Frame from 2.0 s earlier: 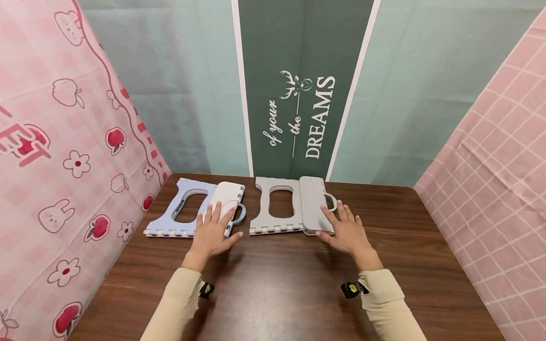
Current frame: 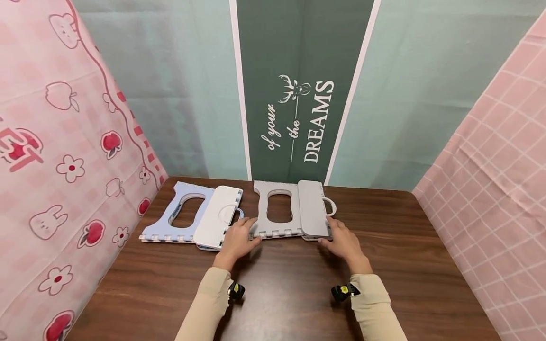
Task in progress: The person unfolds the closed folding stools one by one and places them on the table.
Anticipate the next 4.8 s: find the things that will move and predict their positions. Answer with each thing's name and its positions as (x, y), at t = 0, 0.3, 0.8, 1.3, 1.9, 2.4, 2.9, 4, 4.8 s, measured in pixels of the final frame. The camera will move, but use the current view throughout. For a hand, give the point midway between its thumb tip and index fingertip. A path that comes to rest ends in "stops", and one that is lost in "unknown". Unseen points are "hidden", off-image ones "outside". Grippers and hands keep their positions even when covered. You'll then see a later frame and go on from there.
gray folding stool: (291, 210) (292, 210) (293, 209) (291, 209) (292, 208) (299, 214) (305, 214) (318, 216) (326, 215)
left hand: (263, 230) (265, 229) (264, 231) (263, 232) (262, 232) (266, 238) (272, 241) (285, 245) (293, 248)
right hand: (330, 229) (331, 229) (331, 231) (328, 232) (330, 227) (338, 235) (346, 235) (361, 236) (370, 234)

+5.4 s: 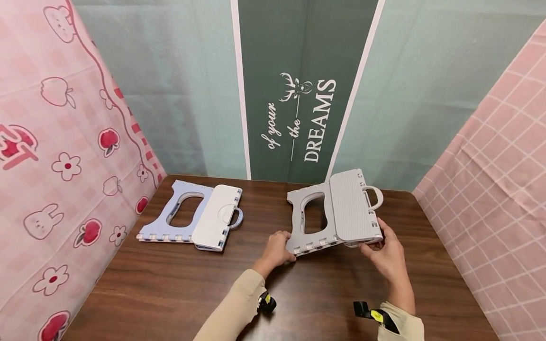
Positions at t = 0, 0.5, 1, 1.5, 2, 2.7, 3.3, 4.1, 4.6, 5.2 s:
gray folding stool: (333, 214) (337, 212) (342, 211) (345, 209) (347, 206) (346, 204) (342, 201) (337, 200) stops
left hand: (299, 250) (303, 251) (310, 252) (316, 252) (321, 252) (327, 253) (329, 252) (331, 252) (328, 249) (332, 241)
right hand: (378, 235) (382, 232) (387, 231) (389, 226) (388, 221) (382, 213) (376, 208) (363, 205) stops

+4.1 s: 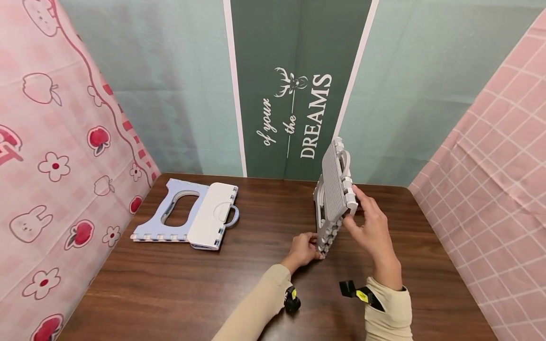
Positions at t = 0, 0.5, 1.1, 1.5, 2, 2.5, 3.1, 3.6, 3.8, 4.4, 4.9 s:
left hand: (327, 249) (325, 246) (329, 239) (333, 236) (333, 237) (332, 238) stops
right hand: (360, 203) (358, 203) (357, 204) (358, 204) (357, 205) (357, 218) (350, 224) (343, 229) (340, 233) stops

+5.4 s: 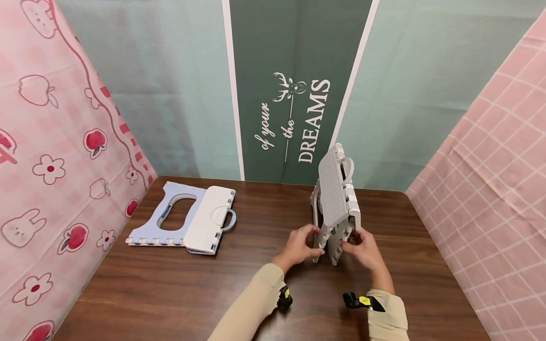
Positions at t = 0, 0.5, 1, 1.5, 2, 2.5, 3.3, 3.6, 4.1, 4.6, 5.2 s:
left hand: (329, 244) (328, 244) (327, 244) (327, 244) (328, 244) (327, 243) (326, 242) (326, 241) (324, 240) (323, 241) (326, 232)
right hand: (349, 241) (355, 242) (361, 241) (365, 242) (369, 241) (373, 241) (377, 241) (378, 241) (377, 241) (376, 241) (383, 236)

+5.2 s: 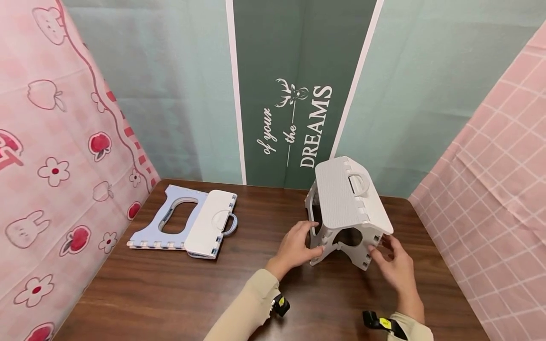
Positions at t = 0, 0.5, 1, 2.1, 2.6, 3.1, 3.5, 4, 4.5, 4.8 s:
left hand: (327, 238) (327, 233) (329, 229) (355, 220) (355, 220) (357, 219) (357, 219) (357, 220) (356, 220) (350, 218)
right hand: (385, 243) (394, 238) (396, 230) (374, 216) (374, 217) (375, 218) (375, 219) (373, 219) stops

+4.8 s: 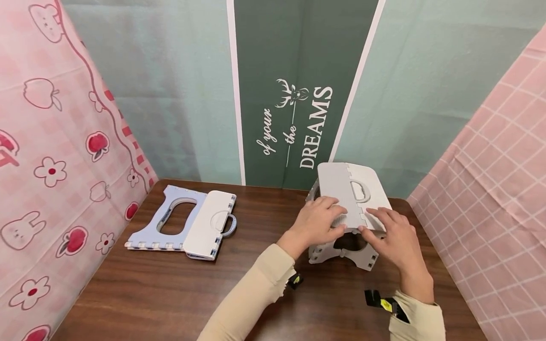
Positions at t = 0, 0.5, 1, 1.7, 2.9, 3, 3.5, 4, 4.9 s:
left hand: (351, 219) (323, 218) (294, 216) (258, 223) (209, 229) (205, 229) (186, 231) (172, 231) (159, 236)
right hand: (371, 222) (354, 224) (332, 220) (305, 221) (278, 234) (276, 236) (265, 242) (253, 248) (228, 251)

